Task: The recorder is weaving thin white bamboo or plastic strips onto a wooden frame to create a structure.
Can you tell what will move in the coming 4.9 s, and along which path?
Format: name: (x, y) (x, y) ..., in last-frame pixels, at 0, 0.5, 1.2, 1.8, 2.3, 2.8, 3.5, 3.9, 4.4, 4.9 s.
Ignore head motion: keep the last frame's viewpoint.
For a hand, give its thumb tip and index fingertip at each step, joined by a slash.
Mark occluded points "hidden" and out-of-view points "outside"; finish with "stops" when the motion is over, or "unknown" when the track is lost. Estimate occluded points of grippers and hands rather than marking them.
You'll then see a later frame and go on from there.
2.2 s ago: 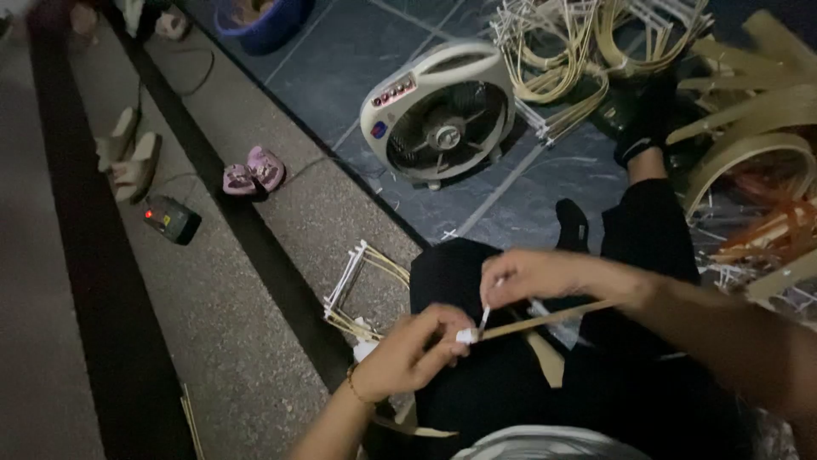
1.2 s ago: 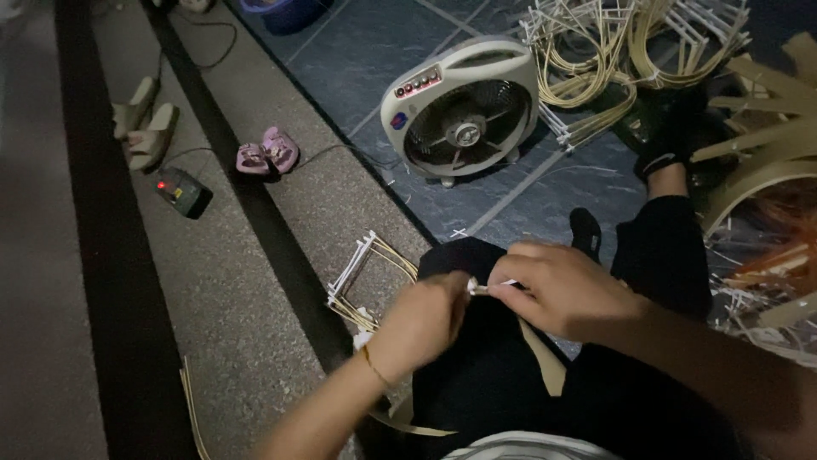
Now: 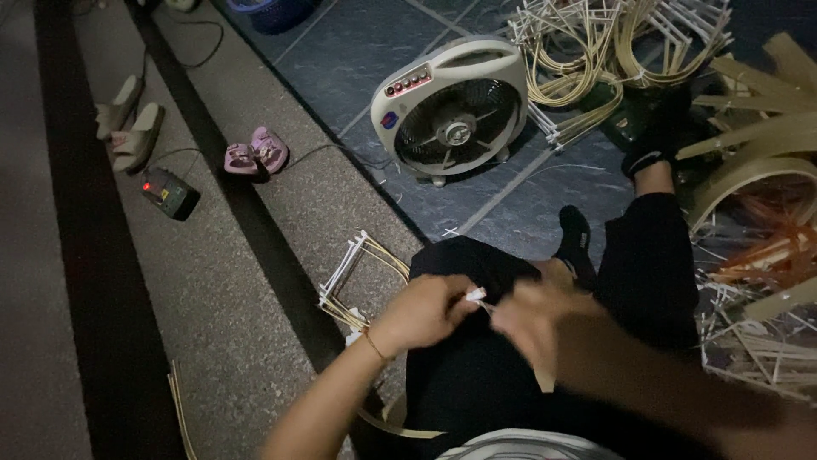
curved bamboo frame with crossbar: (486, 307) (512, 336) (516, 332) (504, 334) (524, 350) (520, 342) (507, 326) (518, 357) (519, 340) (518, 343)
thin white binding strip: (483, 303) (491, 296) (492, 345) (493, 331) (501, 331) (508, 309) (512, 369) (512, 331) (514, 312) (511, 304)
left hand: (475, 309)/(476, 301) (481, 342)/(477, 333) (487, 322)/(485, 314) (490, 333)/(490, 327) (486, 348)/(494, 338) (486, 340)/(483, 338) (485, 328)/(474, 318) (478, 358)/(479, 352) (490, 341)/(483, 335) (497, 350)/(494, 334)
right hand: (505, 329)/(497, 324) (505, 277)/(495, 277) (502, 376)/(488, 377) (504, 348)/(492, 352) (517, 327)/(515, 340) (522, 290)/(519, 306) (516, 344)/(498, 331) (520, 324)/(537, 344) (537, 305)/(530, 327) (529, 318)/(518, 315)

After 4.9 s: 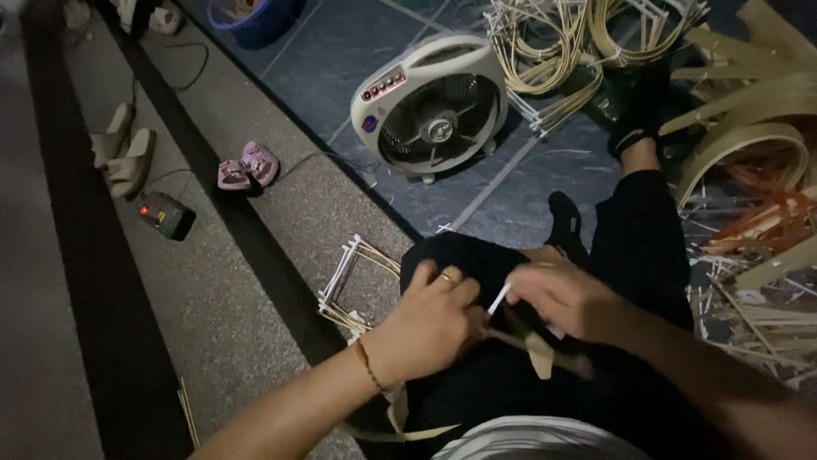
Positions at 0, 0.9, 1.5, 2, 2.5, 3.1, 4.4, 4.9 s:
curved bamboo frame with crossbar: (504, 337) (513, 358) (483, 327) (515, 376) (512, 357) (510, 349) (514, 358) (512, 347)
thin white binding strip: (499, 299) (503, 308) (501, 330) (550, 372) (500, 350) (512, 331) (512, 318) (514, 324)
left hand: (483, 347)/(481, 331) (486, 368)/(472, 351) (466, 326)/(457, 320) (495, 385)/(475, 367) (490, 369)/(489, 359) (477, 350)/(464, 347) (491, 364)/(473, 357) (482, 345)/(472, 343)
right hand: (517, 311)/(508, 310) (521, 311)/(514, 321) (528, 345)/(519, 348) (515, 350)/(518, 366) (508, 360)/(499, 369) (536, 344)/(523, 338) (534, 321)/(527, 323) (532, 323)/(523, 333)

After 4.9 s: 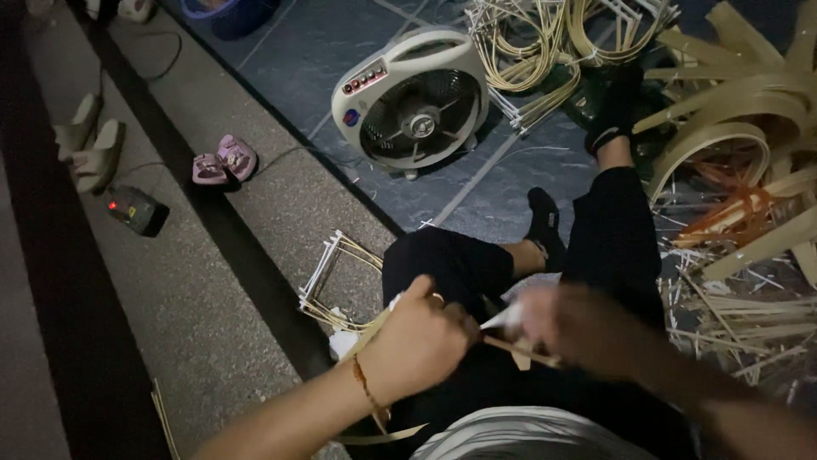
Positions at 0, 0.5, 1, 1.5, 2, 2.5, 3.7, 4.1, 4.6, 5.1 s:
curved bamboo frame with crossbar: (495, 342) (486, 325) (485, 331) (493, 370) (491, 371) (494, 364) (487, 339) (486, 344) (486, 339) (482, 353)
thin white binding strip: (498, 319) (489, 352) (480, 365) (503, 337) (496, 343) (491, 359) (490, 367) (503, 369) (486, 374) (491, 373)
left hand: (466, 341)/(456, 340) (454, 333)/(450, 331) (469, 330)/(459, 328) (481, 379)/(459, 365) (482, 376)/(461, 365) (487, 372)/(471, 358) (465, 350)/(459, 345) (468, 354)/(456, 345) (469, 346)/(459, 340) (485, 360)/(478, 353)
right hand: (515, 318)/(506, 328) (505, 379)/(491, 373) (498, 401)/(483, 424) (530, 307)/(534, 324) (507, 326)/(514, 341) (493, 347)/(507, 363) (522, 396)/(504, 403) (532, 384)/(505, 385) (511, 408)/(492, 418) (503, 397)/(484, 414)

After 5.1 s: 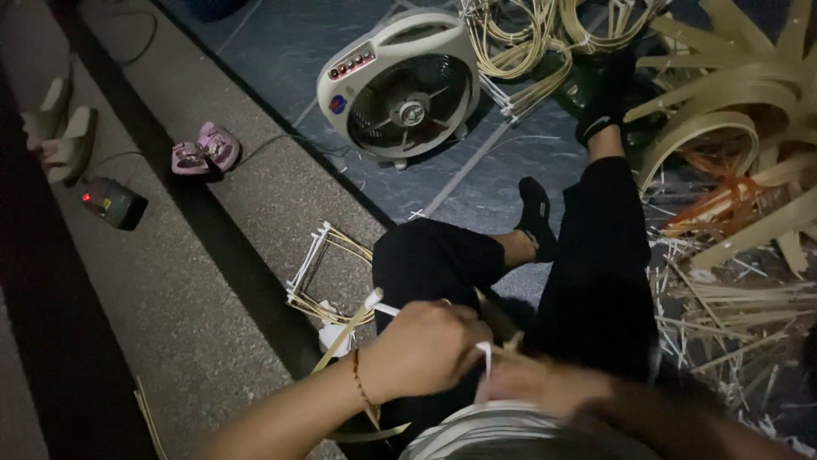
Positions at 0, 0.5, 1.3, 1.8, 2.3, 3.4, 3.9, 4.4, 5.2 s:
curved bamboo frame with crossbar: (480, 345) (473, 346) (383, 320) (386, 319) (385, 313) (386, 310) (392, 322) (388, 314) (367, 298)
thin white binding strip: (488, 364) (480, 348) (486, 325) (499, 317) (493, 345) (484, 348) (504, 347) (492, 358) (481, 297)
left hand: (483, 351)/(476, 344) (474, 365)/(478, 354) (470, 364)/(477, 345) (481, 368)/(470, 358) (472, 350)/(458, 341) (489, 376)/(482, 362) (488, 368)/(471, 363) (472, 348)/(465, 341) (470, 326)/(476, 317)
right hand: (500, 388)/(480, 405) (497, 350)/(487, 357) (499, 343)/(489, 339) (518, 324)/(516, 334) (518, 345)/(509, 354) (502, 360)/(506, 366) (527, 355)/(532, 361) (521, 371)/(498, 378) (488, 277)/(485, 267)

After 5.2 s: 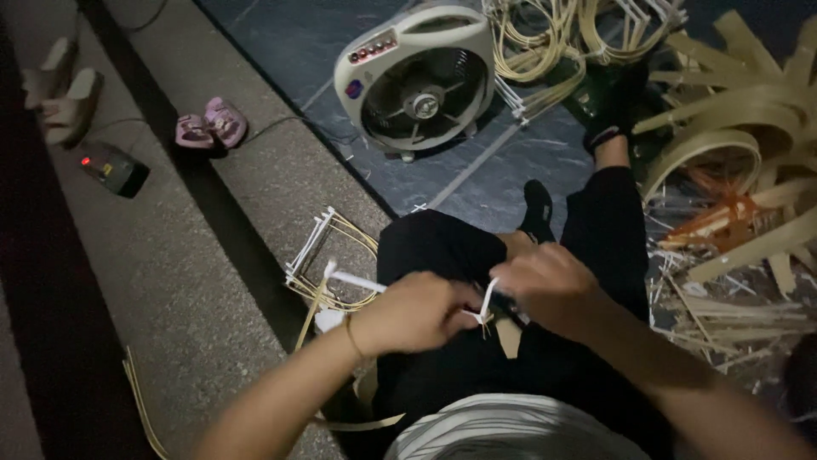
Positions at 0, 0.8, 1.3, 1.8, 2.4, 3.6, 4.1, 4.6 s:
curved bamboo frame with crossbar: (375, 286) (234, 249) (352, 291) (371, 290) (380, 261) (394, 315) (377, 316) (391, 304)
thin white binding strip: (488, 298) (266, 151) (406, 247) (417, 252) (406, 255) (486, 244) (475, 345) (474, 357)
left hand: (476, 325)/(482, 317) (319, 195)/(328, 175) (429, 282)/(440, 267) (446, 294)/(459, 278) (452, 288)/(453, 285) (492, 313)/(487, 303) (471, 307)/(474, 302) (469, 315)/(476, 305)
right hand: (498, 279)/(495, 268) (489, 325)/(472, 309) (482, 306)/(476, 282) (480, 319)/(477, 297) (477, 312)/(478, 301) (487, 275)/(485, 276) (484, 360)/(472, 346) (507, 321)/(506, 324)

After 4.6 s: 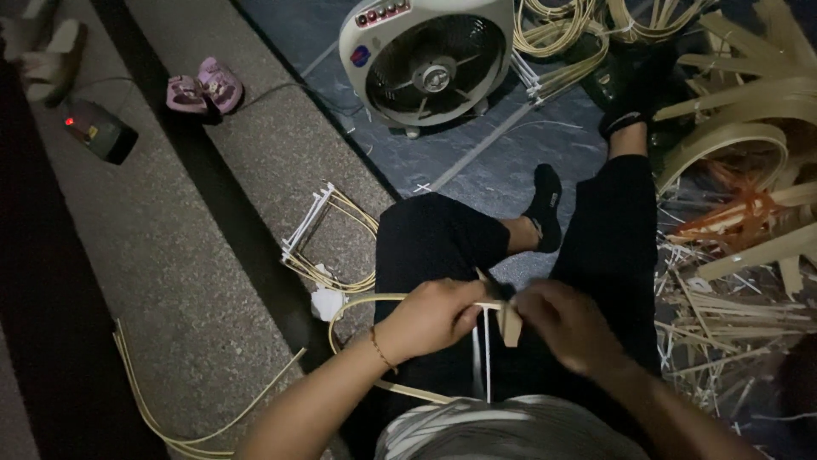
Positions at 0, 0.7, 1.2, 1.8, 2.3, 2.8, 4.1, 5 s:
curved bamboo frame with crossbar: (396, 298) (408, 297) (405, 296) (409, 295) (407, 299) (390, 300) (400, 321) (393, 310)
thin white binding strip: (477, 351) (547, 286) (524, 322) (500, 311) (513, 276) (497, 303) (505, 323) (497, 322)
left hand: (477, 312)/(485, 302) (500, 309)/(503, 298) (502, 310)/(492, 301) (505, 316)/(490, 311) (506, 314)/(505, 299) (501, 307)/(502, 303) (496, 352)/(492, 343) (493, 332)/(497, 317)
right hand: (514, 317)/(512, 319) (535, 301)/(528, 311) (534, 344)/(520, 312) (522, 296)/(515, 318) (507, 278)/(515, 283) (504, 311)/(510, 306) (518, 311)/(502, 320) (511, 325)/(505, 324)

